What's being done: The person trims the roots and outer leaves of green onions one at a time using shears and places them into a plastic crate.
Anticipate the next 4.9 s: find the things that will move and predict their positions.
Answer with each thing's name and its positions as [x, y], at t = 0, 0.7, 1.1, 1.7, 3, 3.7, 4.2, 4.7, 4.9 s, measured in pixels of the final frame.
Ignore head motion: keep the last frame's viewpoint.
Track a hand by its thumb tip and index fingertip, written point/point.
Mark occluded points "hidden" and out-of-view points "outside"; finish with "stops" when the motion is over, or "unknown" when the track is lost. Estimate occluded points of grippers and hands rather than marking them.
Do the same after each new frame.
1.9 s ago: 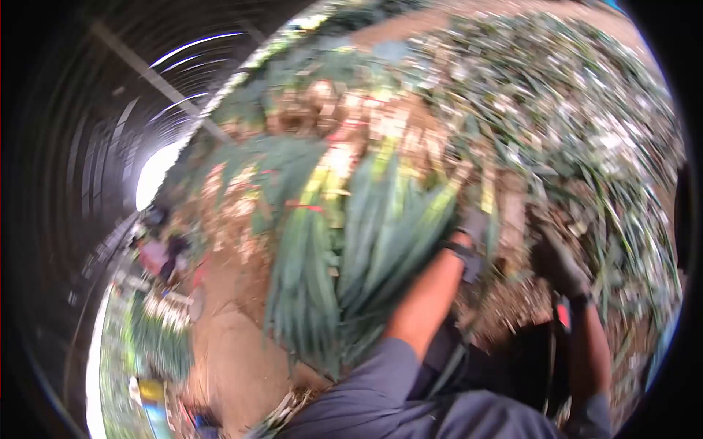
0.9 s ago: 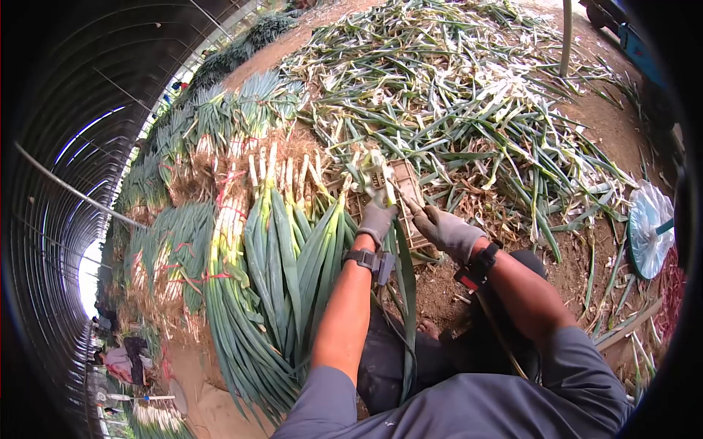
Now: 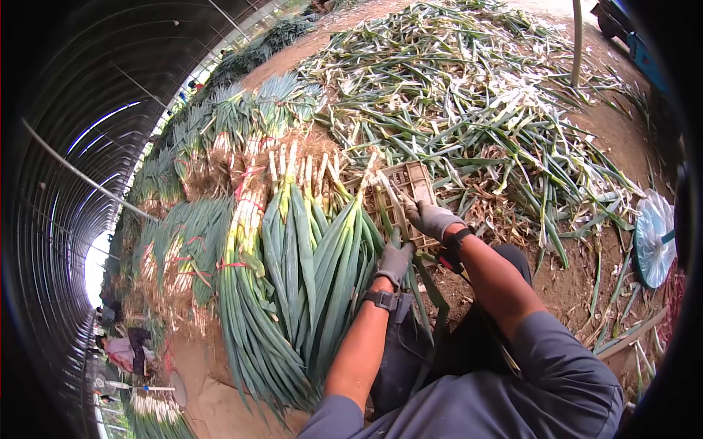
metal trimming tool with hose: [409, 205] [451, 193] [426, 208] [405, 221] [389, 211] [442, 175] [413, 215] stops
green onion: [404, 230] [417, 211] [421, 212] [421, 212] [421, 212] [421, 212] hidden hidden hidden
green onion: [354, 214] [354, 214] [354, 214] [363, 213] [376, 240] [374, 170] [412, 205] stops
green onion: hidden hidden hidden hidden hidden hidden [360, 206] [358, 201] [342, 192]
left hand: [411, 243]/[398, 226] [416, 201]/[396, 186] [388, 211]/[385, 205] [366, 218]/[349, 204] [386, 252]/[368, 235] [381, 164]/[361, 154] [381, 220]/[367, 215] [369, 209]/[357, 199] [339, 195]/[334, 181]
right hand: [409, 208]/[418, 210] [454, 200]/[455, 214] [433, 223]/[430, 226] [408, 225]/[409, 234] [391, 213]/[403, 217] [445, 174]/[440, 196] [418, 215]/[422, 234] stops

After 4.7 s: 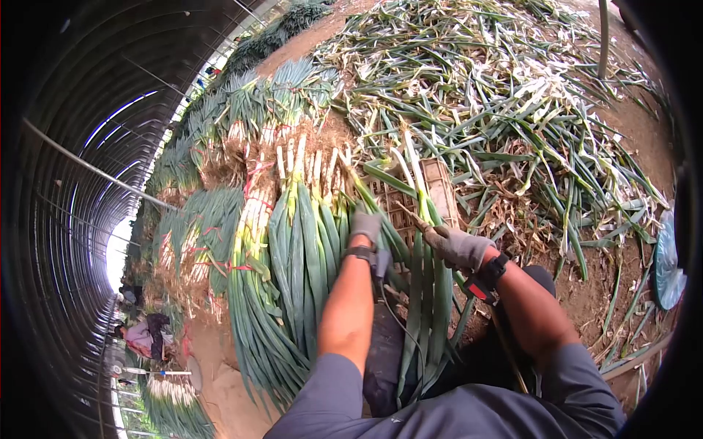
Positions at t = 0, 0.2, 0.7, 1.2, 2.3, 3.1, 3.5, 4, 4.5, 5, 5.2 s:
metal trimming tool with hose: [424, 226] [424, 226] [417, 228] [410, 225] [416, 219] [418, 221] [419, 216] [423, 215] [416, 206] [397, 228] [392, 232]
green onion: [369, 201] [349, 194] [378, 218] [389, 213] [385, 209] [379, 200] [373, 194] [371, 193] [378, 191] [384, 239] [384, 244]
left hand: [379, 212]/[367, 200] [344, 201]/[340, 184] [373, 227]/[368, 213] [382, 224]/[381, 238] [393, 228]/[384, 224] [378, 201]/[366, 201] [385, 201]/[381, 197] [334, 163]/[321, 156] [388, 197]/[364, 180] [402, 257]/[376, 235] [405, 266]/[379, 246]
right hand: [426, 234]/[431, 245] [425, 232]/[434, 248] [424, 235]/[431, 254] [416, 235]/[423, 241] [422, 229]/[431, 241] [425, 231]/[434, 243] [426, 227]/[434, 237] [427, 226]/[434, 234] [421, 216]/[425, 224] [400, 232]/[413, 235] [394, 234]/[410, 238]

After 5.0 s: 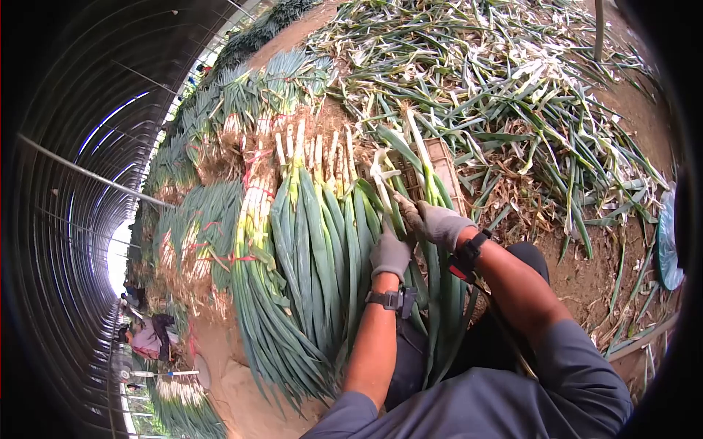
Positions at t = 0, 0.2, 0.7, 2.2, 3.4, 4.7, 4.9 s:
metal trimming tool with hose: [405, 207] [400, 212] [398, 213] [456, 184] [450, 155] [405, 211] [401, 204]
green onion: [392, 219] [392, 224] [400, 237] [358, 164] [411, 184] stops
green onion: hidden hidden hidden hidden [369, 184] [389, 210] [388, 212]
left hand: [411, 237]/[384, 217] [415, 246]/[387, 227] [415, 265]/[398, 246] [352, 141]/[358, 148] [382, 191]/[368, 190] [397, 220]/[392, 215] [395, 221]/[389, 215]
right hand: [408, 211]/[421, 214] [403, 213]/[418, 218] [397, 213]/[415, 219] [456, 187]/[459, 206] [451, 162]/[449, 185] [403, 211]/[418, 220] [401, 204]/[416, 210]

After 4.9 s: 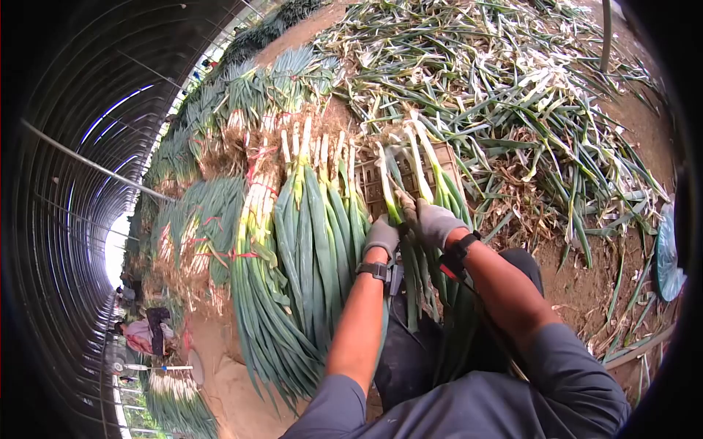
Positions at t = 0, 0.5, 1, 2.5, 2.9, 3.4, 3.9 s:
metal trimming tool with hose: [408, 206] [397, 186] [393, 180] [452, 193] [401, 198] [396, 188] [401, 185]
green onion: [393, 214] [395, 220] [390, 215] [420, 198] [418, 185] stops
left hand: [400, 223]/[394, 216] [409, 237]/[391, 226] [405, 224]/[391, 227] [409, 196]/[401, 190] [309, 199]/[301, 193] [307, 182]/[294, 186] [313, 182]/[296, 189]
right hand: [408, 206]/[421, 213] [395, 182]/[410, 193] [388, 181]/[403, 190] [463, 193]/[462, 221] [409, 200]/[418, 235] [405, 194]/[416, 227] [411, 192]/[416, 222]

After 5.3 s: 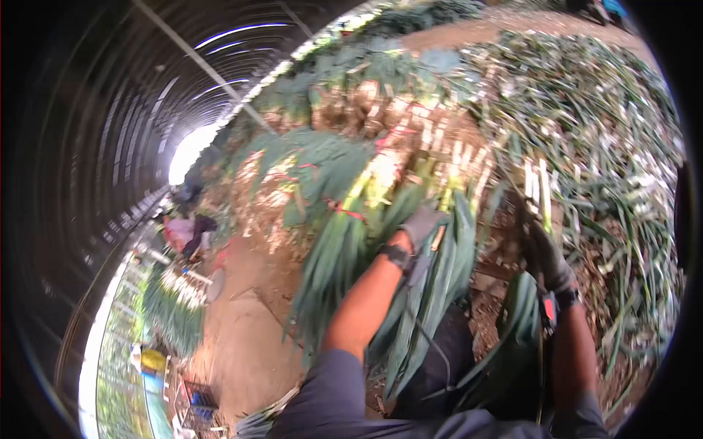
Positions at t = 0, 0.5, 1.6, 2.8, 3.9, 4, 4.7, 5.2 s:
metal trimming tool with hose: [532, 214] [568, 200] [517, 240] [524, 229] [527, 244] [524, 244] stops
green onion: [443, 209] [533, 222] [491, 223] [488, 238] [520, 237] stops
left hand: [447, 213]/[440, 201] [527, 248]/[521, 219] [498, 238]/[489, 229] [495, 254]/[488, 235] [482, 219]/[477, 216] [478, 221]/[474, 217] [485, 220]/[477, 215] [497, 220]/[489, 209]
right hand: [538, 223]/[519, 229] [582, 213]/[564, 207] [518, 244]/[524, 251] [527, 233]/[527, 243] [535, 248]/[528, 261] [531, 252]/[526, 265] [531, 252]/[526, 263] [524, 250]/[521, 255]

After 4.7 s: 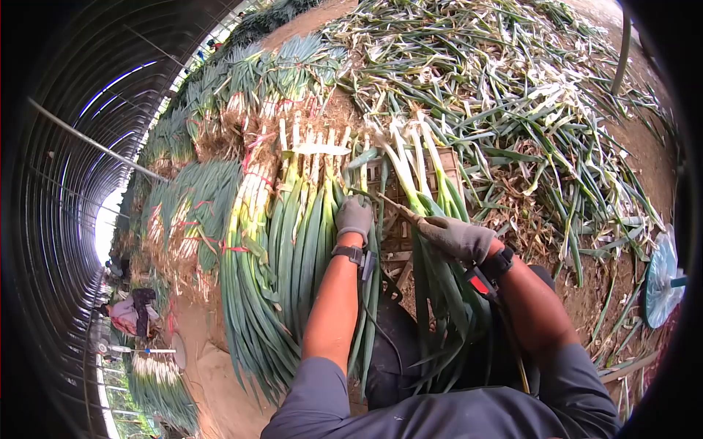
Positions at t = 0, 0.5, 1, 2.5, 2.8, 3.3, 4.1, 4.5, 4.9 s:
metal trimming tool with hose: [411, 216] [409, 216] [406, 213] [406, 316] [400, 273] [375, 235] [442, 177] [379, 233] [386, 223]
green onion: [364, 198] [372, 193] [381, 209] [370, 258] [375, 261] [371, 270] [396, 199] [403, 206] [403, 206]
left hand: [369, 200]/[360, 197] [382, 195]/[371, 186] [391, 215]/[378, 201] [380, 264]/[366, 247] [387, 273]/[371, 253] [391, 278]/[370, 262] [405, 202]/[404, 200] [341, 212]/[324, 204] [354, 211]/[329, 196]
right hand: [420, 224]/[424, 233] [412, 223]/[416, 225] [409, 222]/[416, 223] [412, 328]/[411, 336] [397, 284]/[412, 287] [370, 237]/[393, 241] [447, 188]/[433, 194] [385, 242]/[391, 256] [391, 234]/[395, 244]

